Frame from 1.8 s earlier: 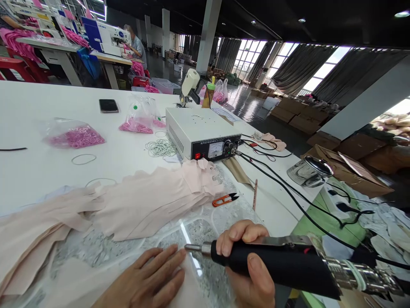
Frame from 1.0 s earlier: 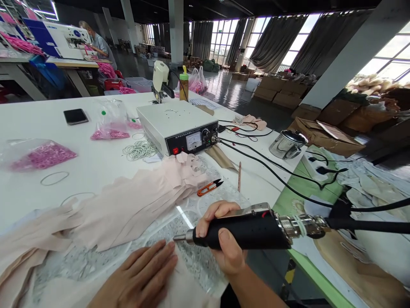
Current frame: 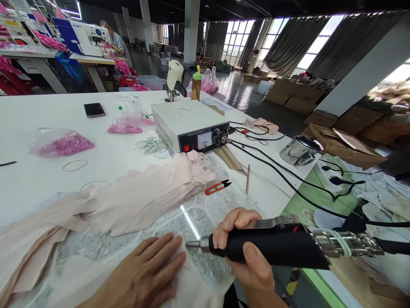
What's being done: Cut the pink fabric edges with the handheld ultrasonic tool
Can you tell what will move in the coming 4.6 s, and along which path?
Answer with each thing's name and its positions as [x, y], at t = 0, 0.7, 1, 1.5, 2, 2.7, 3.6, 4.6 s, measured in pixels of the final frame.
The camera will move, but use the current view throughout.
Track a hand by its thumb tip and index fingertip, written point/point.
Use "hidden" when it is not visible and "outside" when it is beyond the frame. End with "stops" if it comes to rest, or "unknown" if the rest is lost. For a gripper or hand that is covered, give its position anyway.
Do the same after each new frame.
black handheld ultrasonic tool: [269, 246] [271, 241] [266, 241] [265, 242] [268, 242] [266, 241] [261, 237] [264, 234]
pale pink fabric piece: [109, 281] [112, 278] [113, 277] [114, 275] [113, 276] [114, 275] [119, 268] [127, 268]
left hand: [172, 283]/[187, 256] [172, 283]/[188, 254] [172, 286]/[188, 255] [173, 285]/[187, 256] [174, 286]/[188, 255] [174, 283]/[188, 255] [171, 281]/[187, 255] [178, 289]/[190, 267]
right hand: [249, 243]/[240, 229] [254, 240]/[244, 224] [248, 241]/[239, 226] [244, 241]/[235, 229] [248, 239]/[239, 226] [247, 241]/[237, 226] [236, 237]/[232, 222] [239, 234]/[235, 219]

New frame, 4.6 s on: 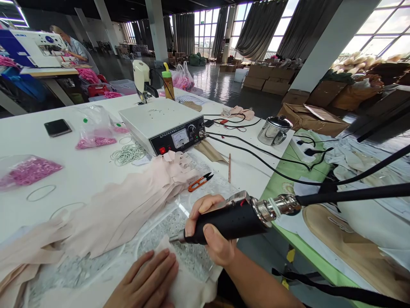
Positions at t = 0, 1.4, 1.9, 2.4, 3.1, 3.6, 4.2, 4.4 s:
black handheld ultrasonic tool: [229, 222] hidden [247, 234] [232, 230] [231, 228] [230, 226] [229, 224] [227, 223]
pale pink fabric piece: [109, 289] [107, 292] [107, 292] [111, 288] [106, 290] [104, 291] stops
left hand: [169, 294]/[180, 269] [168, 295]/[179, 269] [167, 294]/[179, 268] [167, 294]/[181, 276] [161, 296]/[180, 277] [160, 292]/[178, 273] stops

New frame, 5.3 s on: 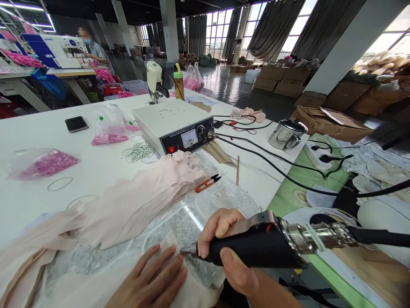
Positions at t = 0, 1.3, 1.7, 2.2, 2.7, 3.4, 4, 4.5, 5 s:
black handheld ultrasonic tool: [255, 246] [245, 230] [245, 230] [250, 233] [274, 260] [284, 261] [303, 263] [309, 273] [312, 280]
pale pink fabric piece: [112, 282] hidden [117, 283] [119, 287] [113, 301] [112, 296] [101, 299] [106, 293] [112, 290]
right hand: [218, 252]/[219, 237] [220, 232]/[216, 221] [215, 232]/[216, 221] [225, 237]/[222, 222] [247, 268]/[240, 250] [260, 269]/[250, 246] [281, 263]/[264, 246] [287, 292]/[273, 264] [288, 271]/[276, 272]

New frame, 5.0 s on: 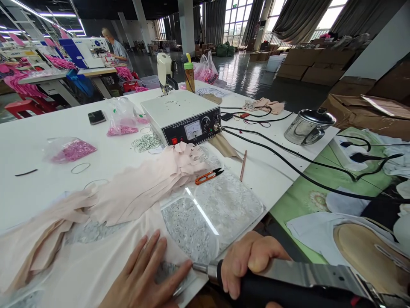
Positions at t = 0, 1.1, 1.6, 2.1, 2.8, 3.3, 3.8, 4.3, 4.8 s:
black handheld ultrasonic tool: [298, 289] [283, 268] [240, 239] [209, 218] [263, 250] [254, 250] [250, 256] [243, 252] [237, 248]
left hand: [177, 299]/[192, 264] [176, 295]/[193, 266] [172, 293]/[190, 264] [175, 301]/[192, 264] [169, 303]/[192, 269] [172, 302]/[192, 268] [176, 285]/[192, 268] [175, 296]/[191, 269] [176, 283]/[191, 269]
right hand: [273, 274]/[257, 272] [276, 266]/[250, 257] unknown

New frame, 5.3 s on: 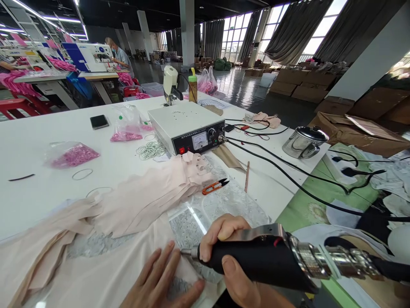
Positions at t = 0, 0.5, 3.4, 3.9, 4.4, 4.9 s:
black handheld ultrasonic tool: [259, 259] [258, 258] hidden hidden [299, 268] [284, 259]
pale pink fabric piece: hidden hidden [152, 188] [140, 199] [121, 232] [92, 282]
left hand: [189, 305]/[204, 282] [184, 300]/[201, 284] [156, 196]/[156, 186] [146, 205]/[145, 214] unknown
right hand: [224, 264]/[223, 242] [225, 256]/[223, 243] unknown

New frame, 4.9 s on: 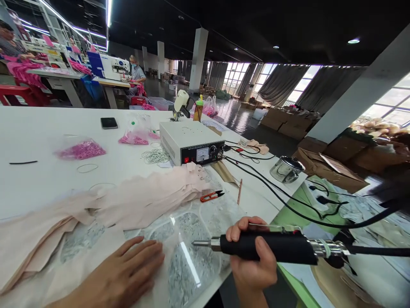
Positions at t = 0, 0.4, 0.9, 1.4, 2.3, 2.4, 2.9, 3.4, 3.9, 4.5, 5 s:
black handheld ultrasonic tool: [270, 246] [259, 238] [248, 223] [252, 224] [250, 224] [250, 224] [249, 223] [248, 221] [246, 218] stops
pale pink fabric piece: [99, 264] [105, 254] [103, 255] [104, 257] [105, 255] [105, 256] [108, 253] stops
left hand: [151, 277]/[167, 263] [168, 254]/[184, 243] [169, 263]/[186, 243] [168, 264]/[182, 243] [171, 270]/[183, 246] [170, 271]/[182, 246] [171, 267]/[183, 245] [170, 263]/[182, 244] [179, 269]/[182, 246] stops
right hand: [260, 237]/[252, 223] [248, 227]/[243, 216] [238, 212]/[235, 206] [241, 212]/[238, 206] [240, 213]/[237, 206] [240, 212]/[237, 206] [242, 212]/[238, 206] [242, 214]/[235, 206] [238, 212]/[232, 205] [237, 212]/[232, 207] [234, 211]/[231, 211]

